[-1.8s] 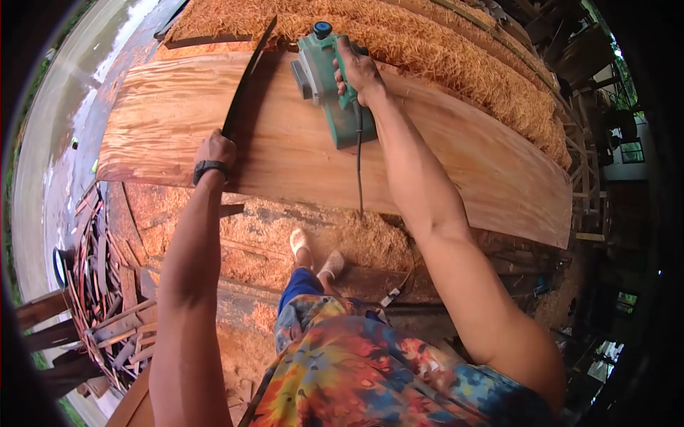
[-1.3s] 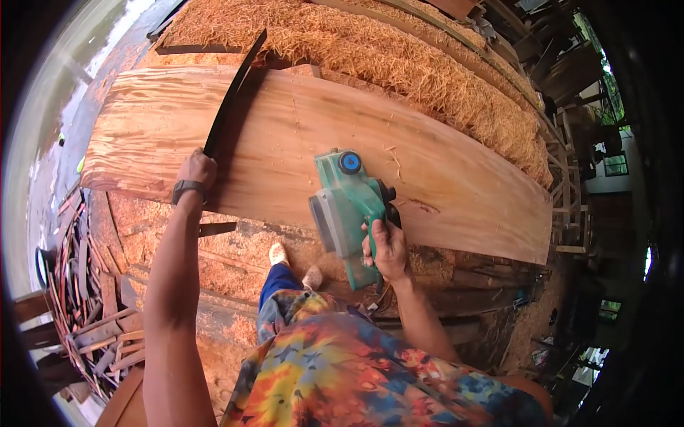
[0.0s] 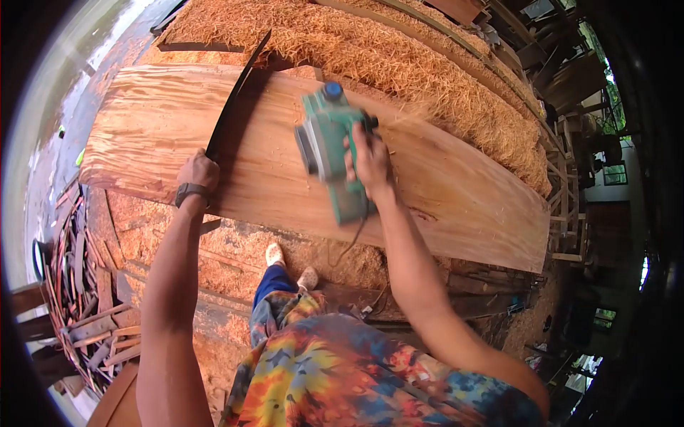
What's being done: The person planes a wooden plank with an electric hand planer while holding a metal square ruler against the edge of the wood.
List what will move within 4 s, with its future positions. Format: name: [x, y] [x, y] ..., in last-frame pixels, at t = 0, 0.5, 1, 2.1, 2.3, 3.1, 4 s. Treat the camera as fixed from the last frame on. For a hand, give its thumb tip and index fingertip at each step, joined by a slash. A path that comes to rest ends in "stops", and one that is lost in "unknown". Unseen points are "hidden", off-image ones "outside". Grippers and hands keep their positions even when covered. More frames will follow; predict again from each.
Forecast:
green electric hand planer: [336, 147] [343, 157] [359, 214] [384, 238] [375, 180] [330, 252] [301, 161]
black metal square ruler: [220, 125] [218, 126] [219, 126] [220, 124] [217, 127] [215, 131] [170, 130]
left hand: [206, 158]/[203, 157] [207, 153]/[202, 153] [207, 159]/[201, 153] [207, 161]/[204, 154] [207, 161]/[203, 154] [207, 155]/[202, 155] [166, 157]/[164, 159]
right hand: [358, 125]/[347, 146] [356, 130]/[351, 150] [381, 220]/[370, 230] [411, 257]/[393, 260] [403, 177]/[387, 191] [347, 275]/[335, 276] [310, 140]/[308, 163]

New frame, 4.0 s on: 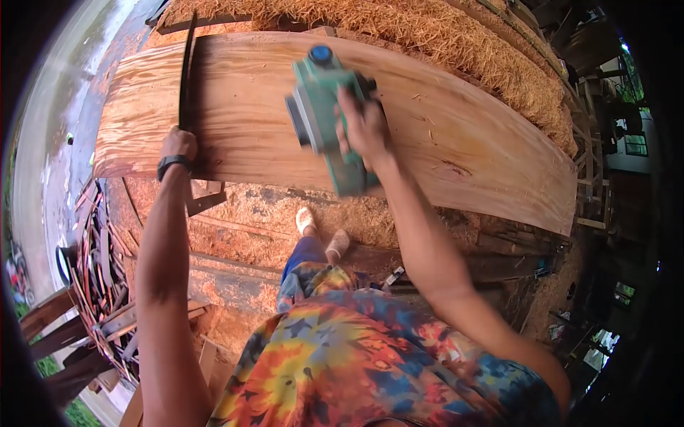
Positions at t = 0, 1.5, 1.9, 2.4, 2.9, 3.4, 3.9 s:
green electric hand planer: [331, 114] [330, 126] [302, 62] [367, 181] [323, 58] [317, 183] [252, 59]
right hand: [340, 91]/[338, 117] [352, 105]/[344, 130] [302, 21]/[304, 48] [393, 196]/[381, 207] [339, 15]/[333, 42] [337, 191]/[328, 204] [244, 16]/[253, 44]

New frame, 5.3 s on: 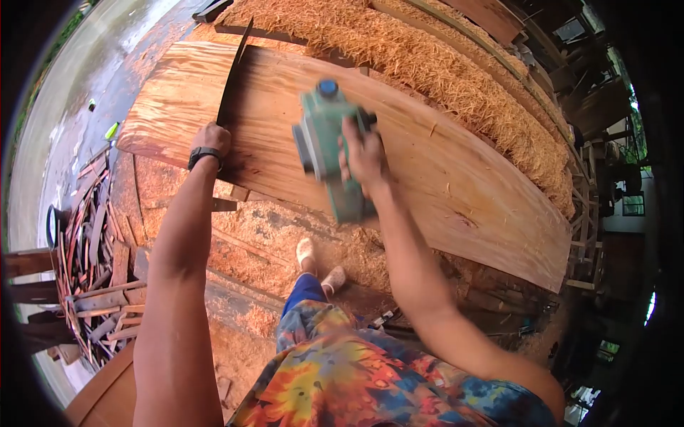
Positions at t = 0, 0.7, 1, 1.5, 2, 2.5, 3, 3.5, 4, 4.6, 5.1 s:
green electric hand planer: [333, 144] [306, 78] [329, 125] [355, 160] [336, 115] [306, 147] [270, 72] [297, 153] [261, 63] [300, 157] [273, 63]
black metal square ruler: [223, 104] [226, 101] [225, 100] [226, 100] [224, 104] [225, 102] [214, 100] [155, 100] stops
left hand: [218, 128]/[216, 133] [216, 129]/[216, 132] [217, 129]/[216, 131] [216, 130]/[216, 131] [216, 128]/[215, 131] [218, 129]/[216, 133] [206, 129]/[206, 134] [155, 121]/[148, 131] stops
right hand: [346, 120]/[341, 146] [306, 42]/[308, 67] [337, 99]/[336, 123] [378, 153]/[371, 173] [355, 82]/[346, 109] [320, 133]/[312, 158] [271, 37]/[274, 63] [315, 162]/[309, 177] [264, 25]/[264, 49] [323, 164]/[314, 178] [270, 32]/[273, 57]

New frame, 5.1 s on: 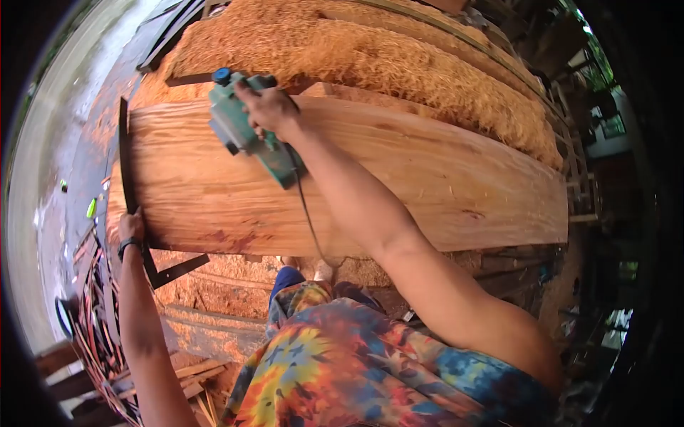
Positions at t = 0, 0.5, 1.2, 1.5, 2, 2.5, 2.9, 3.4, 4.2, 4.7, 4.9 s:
green electric hand planer: [250, 121] [349, 233] [281, 116] [314, 230] [224, 148] [239, 169] [267, 200] [240, 164] [295, 224] [267, 192] [265, 186]
right hand: [236, 87]/[246, 112] [374, 245]/[363, 254] [279, 72]/[280, 102] [329, 239]/[322, 251] [202, 119]/[216, 142] [220, 146]/[233, 170] [257, 191]/[267, 211] [221, 128]/[225, 151] [301, 214]/[298, 227] [258, 172]/[262, 189] [252, 160]/[257, 179]

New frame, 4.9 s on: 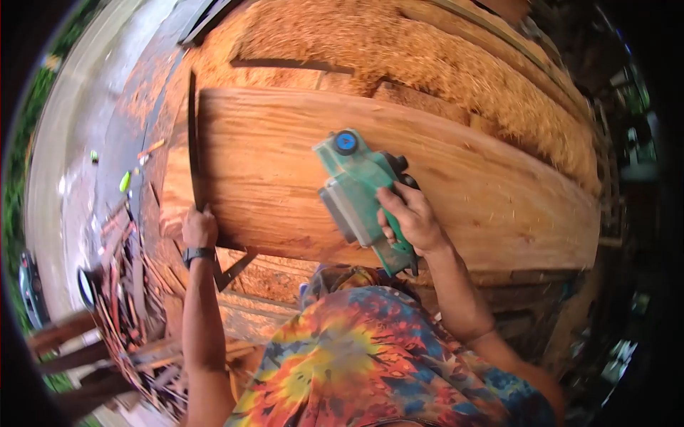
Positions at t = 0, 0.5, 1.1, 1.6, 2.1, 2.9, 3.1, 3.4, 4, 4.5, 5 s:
black metal square ruler: [196, 176] [198, 176] [194, 170] [190, 170] [191, 164] [199, 168] [202, 174] [203, 176] [207, 173] stops
left hand: [206, 205]/[197, 208] [206, 206]/[200, 209] [207, 205]/[198, 209] [207, 206]/[189, 203] [204, 191]/[193, 197] [208, 217]/[204, 210] [207, 219]/[204, 212] [212, 217]/[206, 208] stops
right hand: [383, 187]/[378, 203] [388, 186]/[380, 202] [388, 188]/[379, 200] [428, 248]/[431, 249] [343, 262]/[343, 255] [377, 333]/[383, 335] [328, 301]/[336, 305] [300, 298]/[317, 289] [348, 329]/[353, 330] [339, 312]/[340, 306] [399, 225]/[413, 212]

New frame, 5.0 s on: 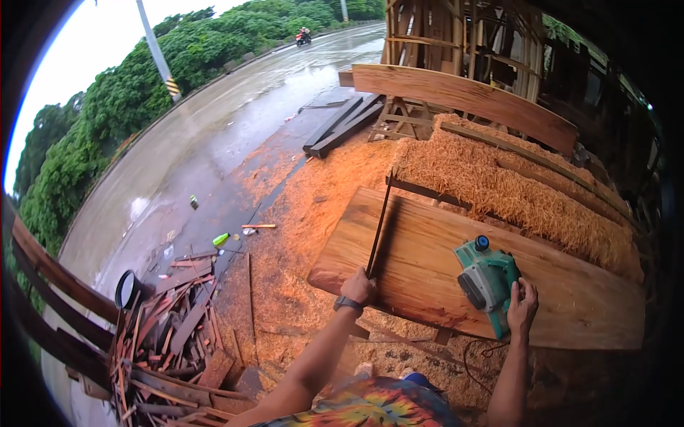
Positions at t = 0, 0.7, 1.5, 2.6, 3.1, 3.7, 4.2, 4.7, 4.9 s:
green electric hand planer: [488, 281] [483, 293] [454, 301] [434, 275] [437, 278] [447, 292] [456, 313] [440, 231] [438, 223]
black metal square ruler: [375, 246] [368, 247] [349, 241] [348, 249] [348, 249] [348, 249] [348, 249] [353, 228] [352, 229]
left hand: [373, 279]/[363, 276] [369, 274]/[360, 275] [352, 267]/[340, 264] [415, 365]/[417, 361] [326, 364]/[321, 360] [331, 357]/[322, 357] [349, 250]/[337, 250] [356, 244]/[347, 246] [356, 244]/[345, 246]
right hand: [514, 283]/[520, 279] [505, 271]/[494, 284] [479, 281]/[465, 293] [450, 249]/[442, 260] [454, 250]/[446, 264] [469, 269]/[455, 283] [479, 300]/[465, 313] [452, 195]/[447, 214] [451, 192]/[444, 209]

